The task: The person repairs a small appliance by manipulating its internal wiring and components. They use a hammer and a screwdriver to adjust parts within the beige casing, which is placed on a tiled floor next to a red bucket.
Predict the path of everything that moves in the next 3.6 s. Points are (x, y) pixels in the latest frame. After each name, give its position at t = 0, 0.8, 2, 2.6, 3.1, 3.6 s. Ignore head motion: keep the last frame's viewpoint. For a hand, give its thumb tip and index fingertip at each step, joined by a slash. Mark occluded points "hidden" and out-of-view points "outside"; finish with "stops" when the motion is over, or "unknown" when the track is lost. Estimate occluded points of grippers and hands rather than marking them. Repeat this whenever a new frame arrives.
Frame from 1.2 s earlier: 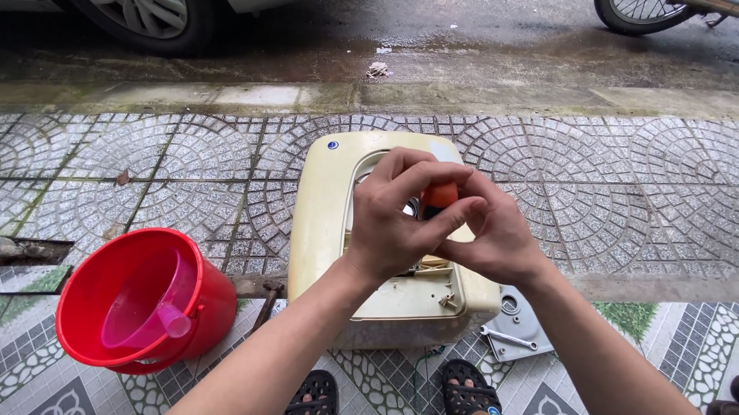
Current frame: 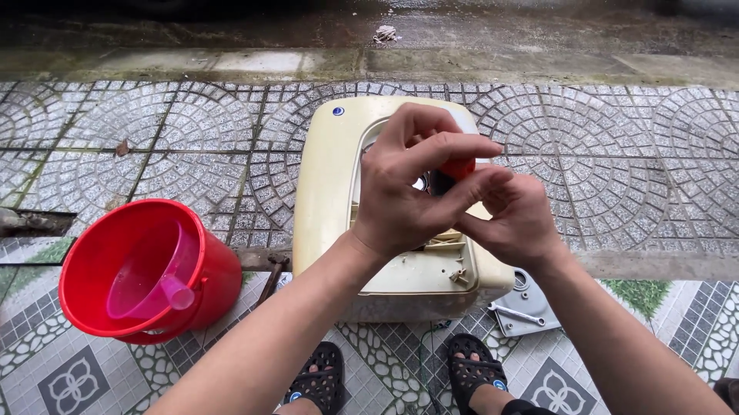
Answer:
orange and black screwdriver: (453, 173) (455, 163) (454, 159) (455, 167) (461, 160) (476, 158)
left hand: (497, 174)/(494, 152) (479, 166)/(484, 150) (464, 161)/(478, 135) (488, 171)/(485, 144) (486, 163)/(487, 129) (486, 174)/(501, 125)
right hand: (451, 217)/(451, 191) (449, 216)/(450, 176) (454, 221)/(453, 160) (444, 222)/(450, 172) (449, 223)/(452, 171) (455, 216)/(476, 161)

